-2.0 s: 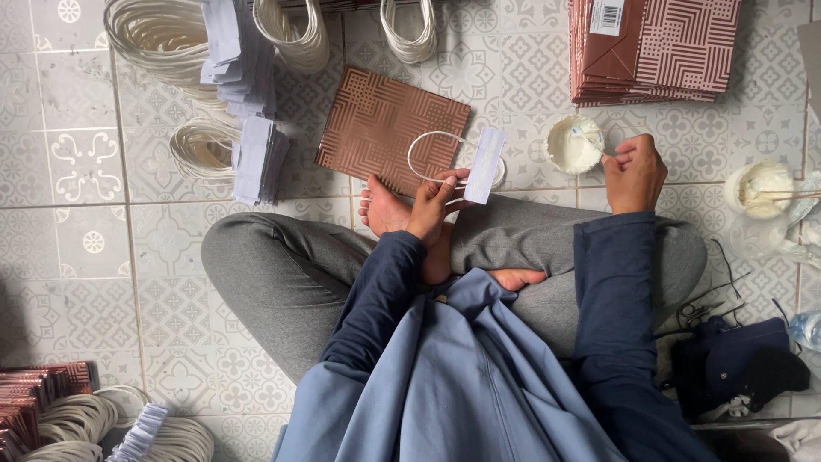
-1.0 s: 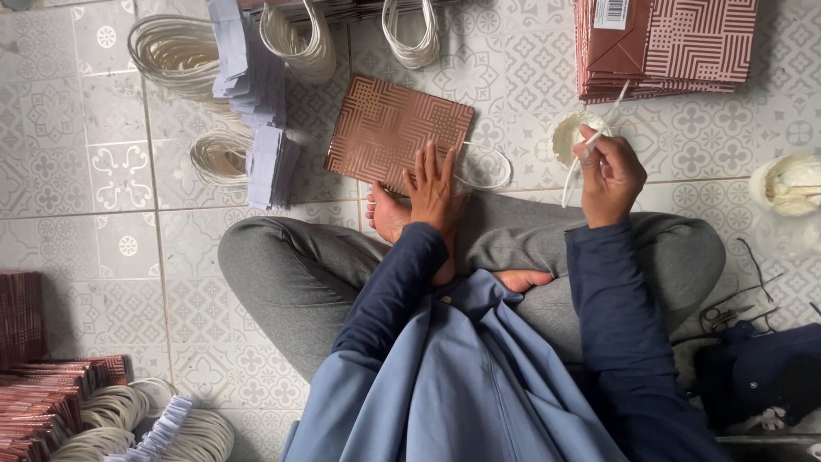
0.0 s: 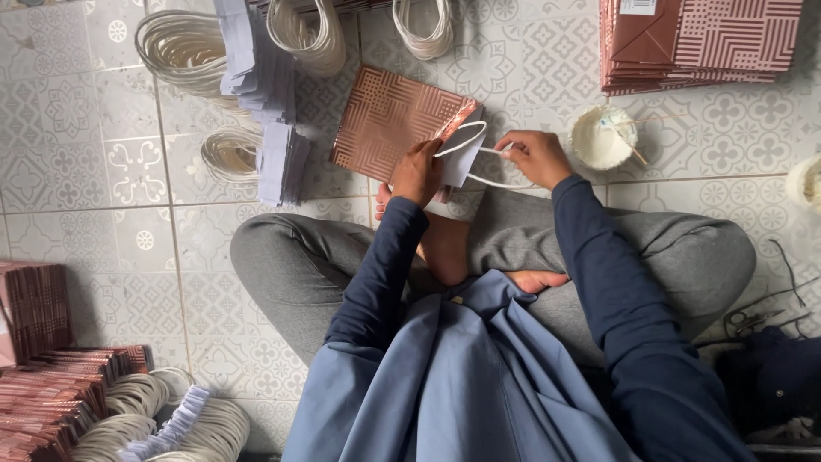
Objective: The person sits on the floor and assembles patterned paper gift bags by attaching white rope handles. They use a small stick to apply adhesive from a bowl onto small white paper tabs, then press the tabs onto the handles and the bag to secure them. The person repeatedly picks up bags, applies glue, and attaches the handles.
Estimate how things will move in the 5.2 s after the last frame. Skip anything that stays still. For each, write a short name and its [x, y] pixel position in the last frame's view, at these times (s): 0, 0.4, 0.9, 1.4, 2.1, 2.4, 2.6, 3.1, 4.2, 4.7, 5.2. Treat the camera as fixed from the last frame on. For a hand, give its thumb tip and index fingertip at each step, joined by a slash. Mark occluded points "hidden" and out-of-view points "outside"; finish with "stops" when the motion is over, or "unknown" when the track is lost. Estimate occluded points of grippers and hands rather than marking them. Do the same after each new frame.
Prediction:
left hand: [438, 160]/[442, 142] [437, 159]/[441, 142] [447, 166]/[444, 143] stops
right hand: [507, 152]/[498, 147] [500, 141]/[493, 137] [489, 143]/[492, 142] [504, 143]/[484, 145] [504, 143]/[485, 145] [500, 143]/[489, 146] [498, 144]/[491, 147] [496, 144]/[488, 146] [495, 142]/[489, 144] [492, 142]/[488, 139] [524, 131]/[503, 117]

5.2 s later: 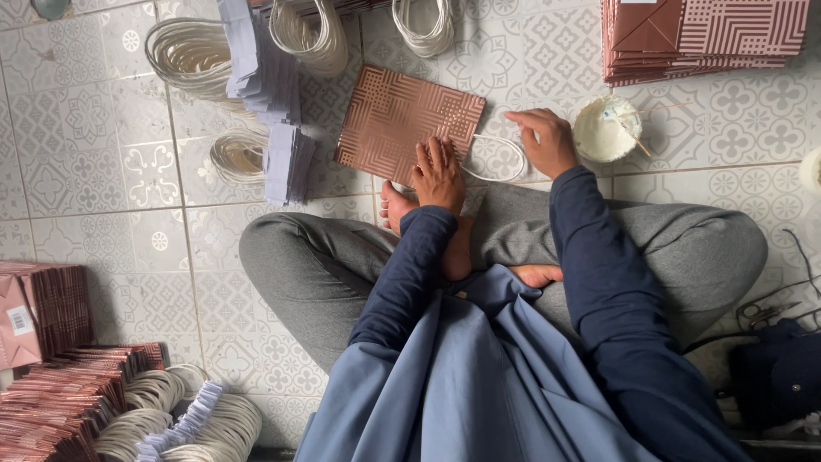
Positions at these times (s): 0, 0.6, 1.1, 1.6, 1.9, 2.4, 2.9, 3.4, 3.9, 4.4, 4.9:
white rope handle with paper tab: [494, 159] [494, 159] [494, 159] [494, 159] [494, 159] [494, 159] [494, 159] [494, 159] [494, 159] [488, 164] [481, 169]
left hand: [455, 167]/[445, 139] [460, 191]/[452, 168] [459, 210]/[445, 187] [453, 204]/[450, 199] [463, 201]/[458, 193] [454, 196]/[451, 175] [460, 197]/[450, 171] [453, 194]/[450, 188] [437, 193]/[430, 181] [428, 183]/[424, 178] [423, 182]/[421, 181]
right hand: [525, 126]/[505, 113] [415, 139]/[398, 116] [398, 167]/[377, 143] [397, 171]/[375, 151] [405, 155]/[384, 135] [410, 129]/[396, 102] [407, 128]/[390, 101] [390, 178]/[372, 145] [385, 180]/[364, 152] [420, 127]/[413, 108] [450, 105]/[449, 92]

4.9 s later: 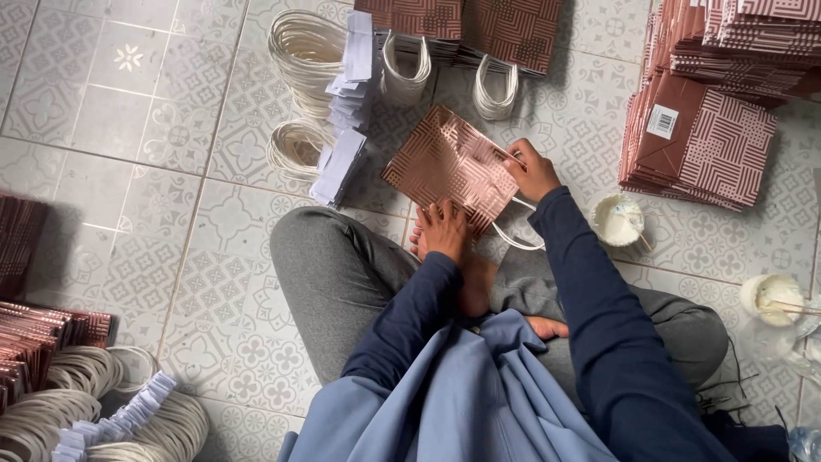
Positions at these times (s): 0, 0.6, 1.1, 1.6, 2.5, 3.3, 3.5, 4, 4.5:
copper patterned paper gift bag: [452, 171] [550, 47] [512, 18] [504, 23] [511, 18] stops
copper patterned paper gift bag with barcode: [704, 140] [704, 140] [704, 140] [704, 140] [704, 140] [730, 131] [737, 132] [785, 133] [509, 148]
white rope handle with paper tab: [517, 225] [533, 147] [504, 87] [493, 82] hidden hidden hidden hidden hidden
left hand: [462, 221]/[458, 220] [488, 107]/[480, 84] [489, 51]/[462, 16] [478, 76]/[478, 51] [643, 133]/[651, 97] [651, 146]/[649, 141] [660, 147]/[653, 139] [694, 132]/[699, 112] [426, 174]/[429, 151]
right hand: [506, 165]/[508, 155] [603, 84]/[618, 78] [547, 48]/[559, 43] [533, 45]/[556, 35] [735, 158]/[763, 140] [784, 171]/[813, 162] [797, 172]/outside outside [571, 182]/[584, 162]

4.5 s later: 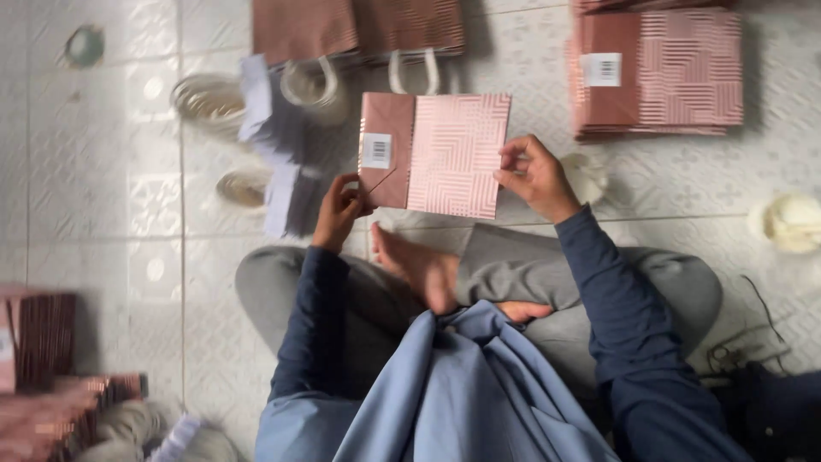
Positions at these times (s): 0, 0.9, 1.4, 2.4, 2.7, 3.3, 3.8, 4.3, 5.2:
copper patterned paper gift bag with barcode: [432, 153] [404, 174] stops
white rope handle with paper tab: hidden hidden hidden [233, 188] [298, 174] [451, 213] [429, 235] [407, 222] [405, 221]
white rope handle with paper tab: hidden hidden hidden [247, 186] [310, 171] [480, 210] [470, 220] [475, 235] [475, 235]
small wooden glue stick: [593, 187] [593, 187] [593, 187] [593, 187] [593, 187] [593, 187] [593, 187] [593, 187] [576, 177]
left hand: [360, 200]/[358, 176] [375, 204]/[360, 181] [260, 226]/[248, 229] [230, 210]/[239, 214] [304, 198]/[297, 191] [437, 231]/[436, 233] [442, 221]/[441, 217] [416, 205]/[417, 203] [410, 200]/[417, 198]
right hand: [497, 173]/[505, 149] [433, 225]/[428, 213] [315, 206]/[310, 182] [266, 180]/[268, 163] [330, 175]/[335, 150] [509, 213]/[518, 197] [503, 224]/[502, 218] [561, 223]/[556, 205] [582, 185]/[578, 176]

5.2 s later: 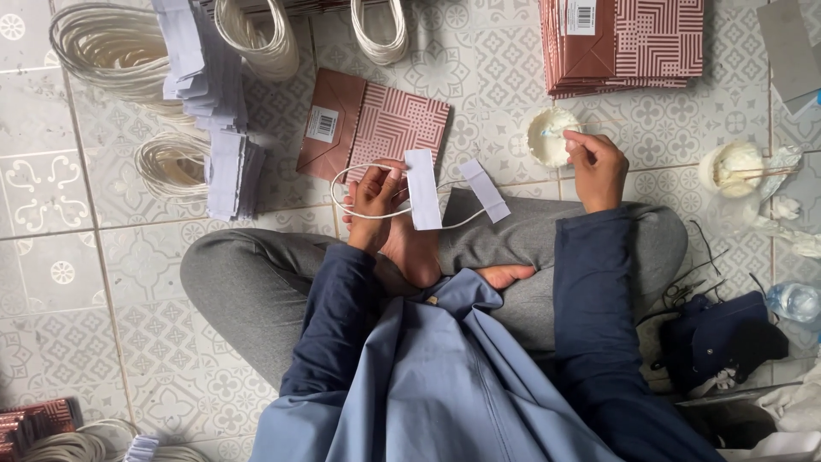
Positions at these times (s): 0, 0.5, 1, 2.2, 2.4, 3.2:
small wooden glue stick: [562, 133] [573, 127] [455, 195] [443, 204] [451, 215] [453, 211]
right hand: [572, 142]/[568, 133] [586, 132]/[583, 122] [471, 188]/[471, 180] [455, 203]/[446, 208] [464, 204]/[458, 208] [475, 210]/[468, 211]

